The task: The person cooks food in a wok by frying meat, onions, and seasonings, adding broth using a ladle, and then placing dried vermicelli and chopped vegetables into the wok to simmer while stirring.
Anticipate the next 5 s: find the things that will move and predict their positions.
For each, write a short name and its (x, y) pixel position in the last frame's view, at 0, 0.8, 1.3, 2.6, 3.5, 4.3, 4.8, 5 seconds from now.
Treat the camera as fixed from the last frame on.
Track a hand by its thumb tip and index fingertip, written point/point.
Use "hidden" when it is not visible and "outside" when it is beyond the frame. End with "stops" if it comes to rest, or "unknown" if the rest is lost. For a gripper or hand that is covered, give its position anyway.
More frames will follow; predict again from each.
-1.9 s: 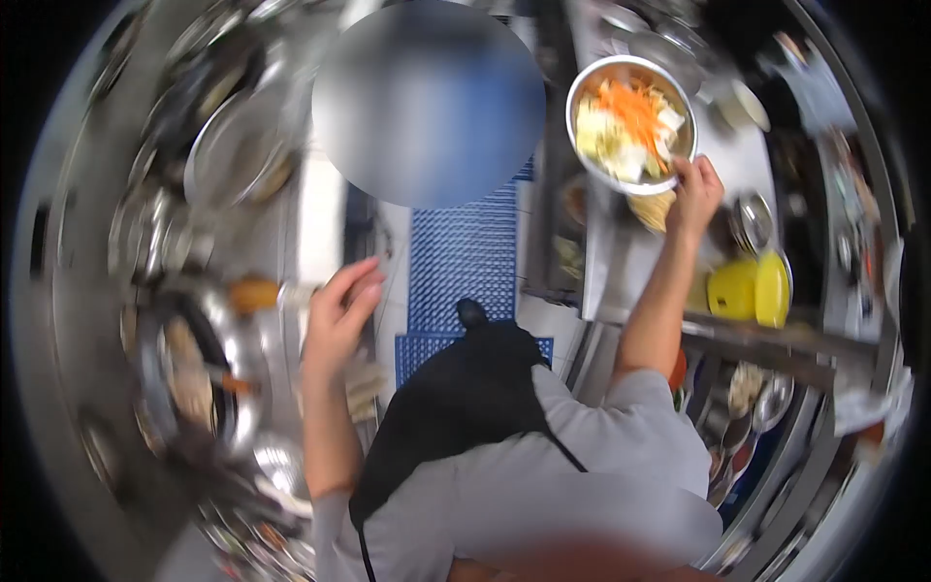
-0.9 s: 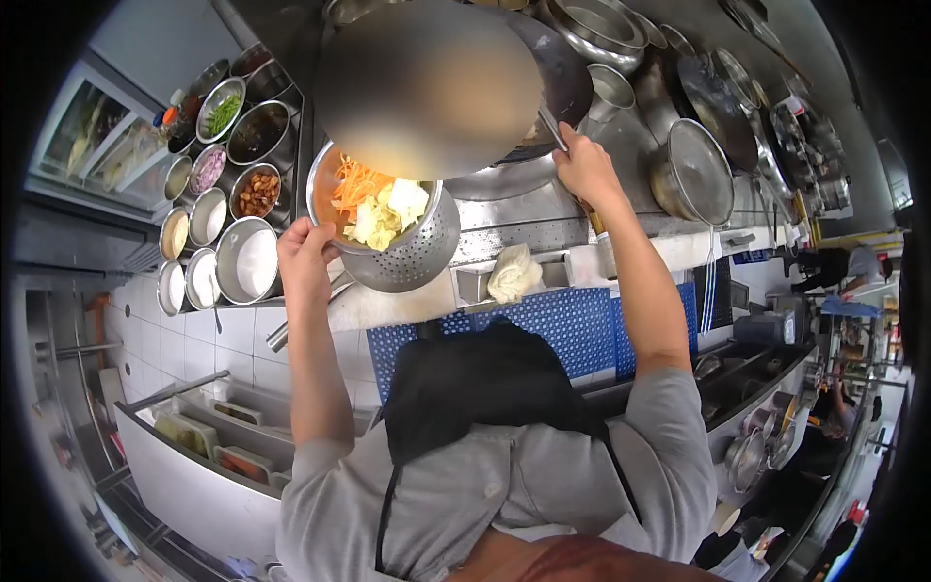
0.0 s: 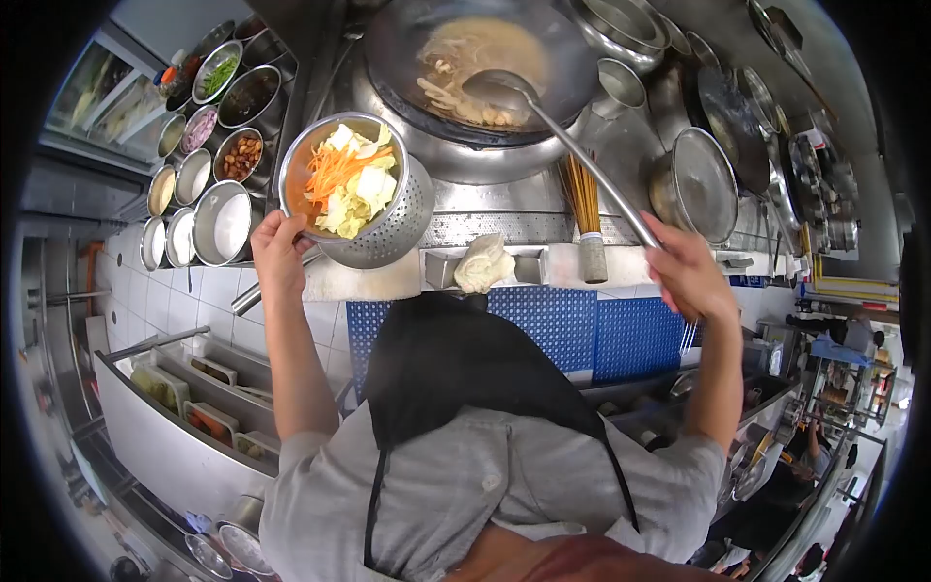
steel bowl for chopped cabbage and carrot: (343, 178) (353, 170) (339, 140) outside (546, 134) (658, 537) stops
long steel ladle with wooden handle: (582, 157) (556, 85) (541, 113) (624, 154) hidden (561, 176) stops
left hand: (298, 214)/(295, 225) (306, 208)/(304, 214) (295, 180)/(294, 187) outside (471, 137)/(485, 125) (670, 385)/(672, 372) (632, 410)/(641, 400) (579, 397)/(584, 384)
right hand: (646, 254)/(640, 214) (575, 145)/(583, 119) (570, 178)/(575, 145) (629, 249)/(645, 222) (615, 235)/(595, 234) (667, 541)/(664, 541) (719, 502)/(723, 493) (732, 395)/(727, 378)

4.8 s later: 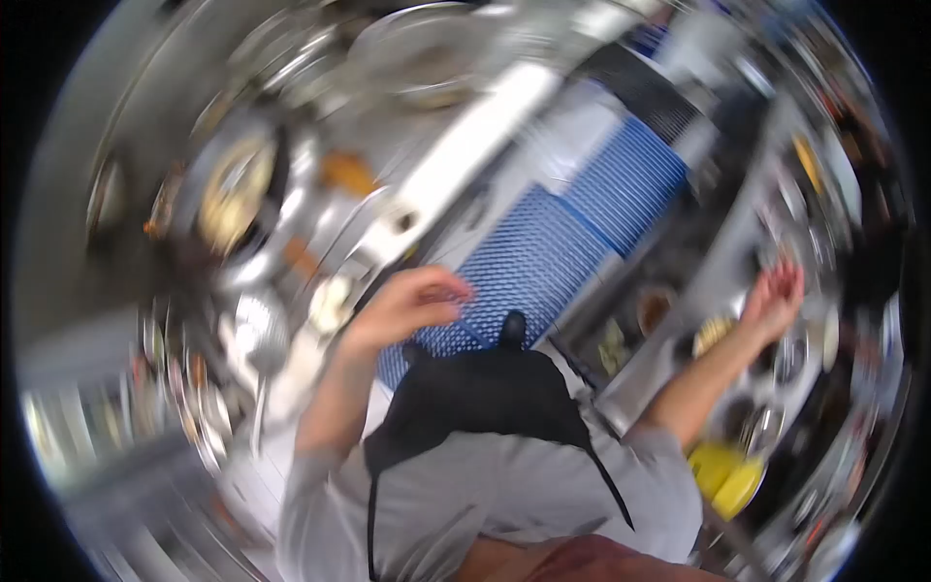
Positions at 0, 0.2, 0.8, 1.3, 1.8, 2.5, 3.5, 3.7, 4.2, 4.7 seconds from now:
long steel ladle with wooden handle: (276, 226) (276, 226) (243, 226) (222, 206) (236, 183) (245, 141) (248, 204) (247, 206) (240, 219) (245, 205)
large black wok: (233, 186) (233, 186) (233, 186) (233, 186) (231, 189) (227, 187) (219, 201) stops
left hand: (455, 315)/(466, 293) (417, 343)/(429, 324) (349, 390)/(364, 389) (230, 303)/(220, 284) (242, 240)/(241, 242) (240, 243)/(243, 247) (247, 273)/(218, 255) stops
right hand: (799, 282)/(795, 265) (578, 166)/(564, 156) (267, 246)/(263, 219) (245, 210)/(241, 197) (250, 197)/(254, 187) (294, 137)/(262, 124) (290, 221)/(274, 196) (269, 216)/(264, 191) (258, 225)/(256, 208) (265, 221)/(261, 199)

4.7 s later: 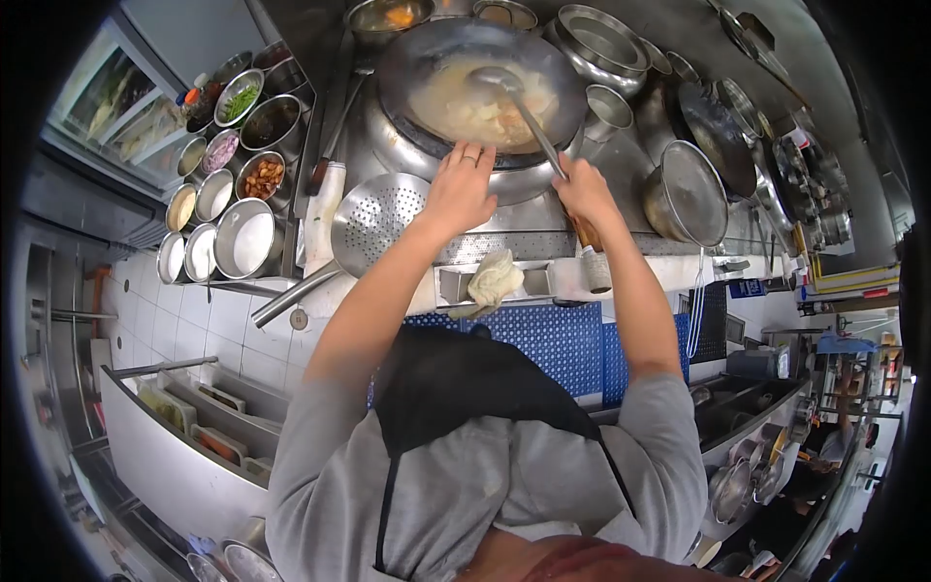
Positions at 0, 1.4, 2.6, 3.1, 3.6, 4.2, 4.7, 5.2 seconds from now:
long steel ladle with wooden handle: (544, 144) (560, 150) (574, 159) (512, 100) (540, 154) (567, 141) (528, 117) (554, 159)
left hand: (488, 196)/(488, 148) (486, 192)/(490, 146) (481, 192)/(489, 149) (481, 212)/(490, 163) (469, 281)/(478, 266) (477, 189)/(488, 145) (478, 195)/(487, 146) (486, 189)/(491, 151)
right hand: (555, 181)/(560, 158) (564, 193)/(573, 172) (576, 207)/(579, 192) (513, 121)/(512, 127) (588, 210)/(582, 173) (576, 181)/(579, 159) (536, 150)/(540, 142) (579, 214)/(583, 181)

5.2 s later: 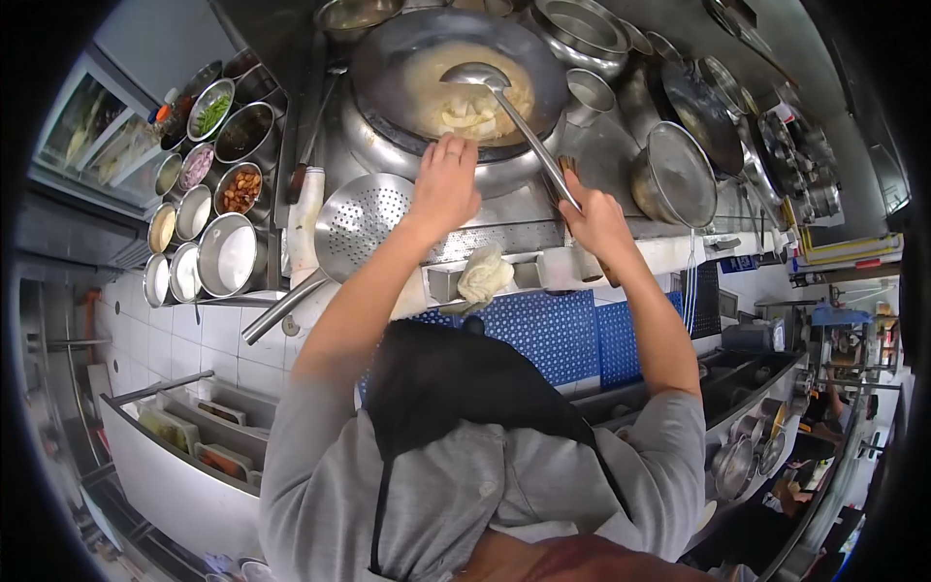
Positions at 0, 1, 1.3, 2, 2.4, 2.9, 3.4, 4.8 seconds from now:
long steel ladle with wooden handle: (538, 150) (546, 174) (559, 177) (510, 129) (522, 142) (524, 138) (517, 129) (592, 182)
left hand: (469, 185)/(472, 146) (487, 146)/(480, 146) (488, 147)/(480, 149) (485, 161)/(485, 132) (466, 257)/(472, 247) (434, 339)/(440, 335) (403, 361)/(410, 357) (357, 351)/(351, 352)
right hand: (567, 205)/(569, 171) (561, 222)/(563, 208) (583, 237)/(584, 216) (527, 172)/(528, 150) (539, 186)/(544, 170) (534, 177)/(539, 158) (526, 167)/(537, 145) (569, 244)/(589, 224)

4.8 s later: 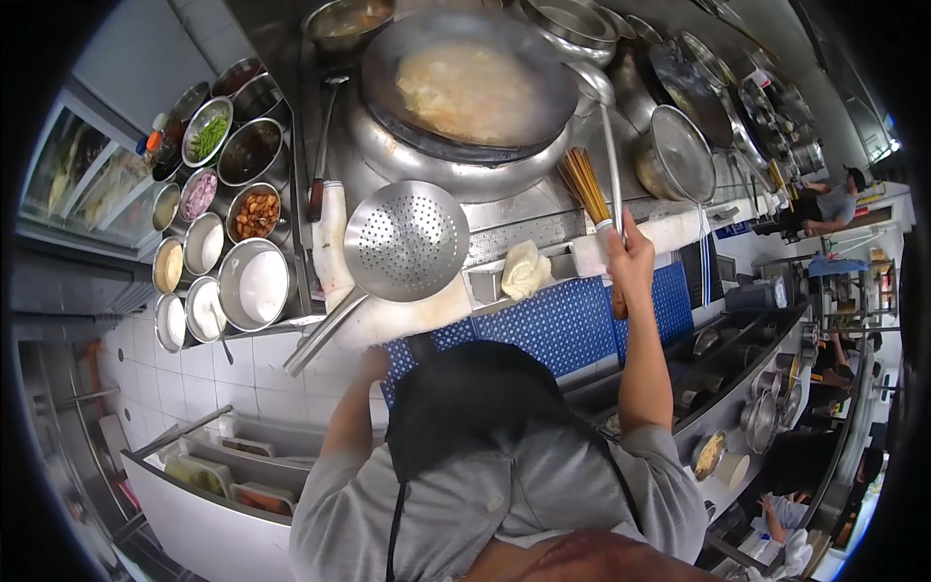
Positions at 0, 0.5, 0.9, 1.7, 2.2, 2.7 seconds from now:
long steel ladle with wooden handle: (612, 172) (614, 234) (610, 240) (610, 240) (630, 230) (563, 159)
steel bowl of yellow noodles: (708, 455) (708, 455) (708, 455) (622, 341) (497, 220) (346, 158)
left hand: (389, 364)/(382, 365) (442, 341)/(434, 345) (513, 375)/(501, 372) (621, 344)/(618, 342) (443, 258)/(446, 248) (312, 216)/(312, 205)
right hand: (609, 233)/(621, 212) (622, 290)/(629, 275) (684, 420)/(676, 413) (661, 356)/(663, 359) (617, 291)/(617, 286) (593, 220)/(585, 206)

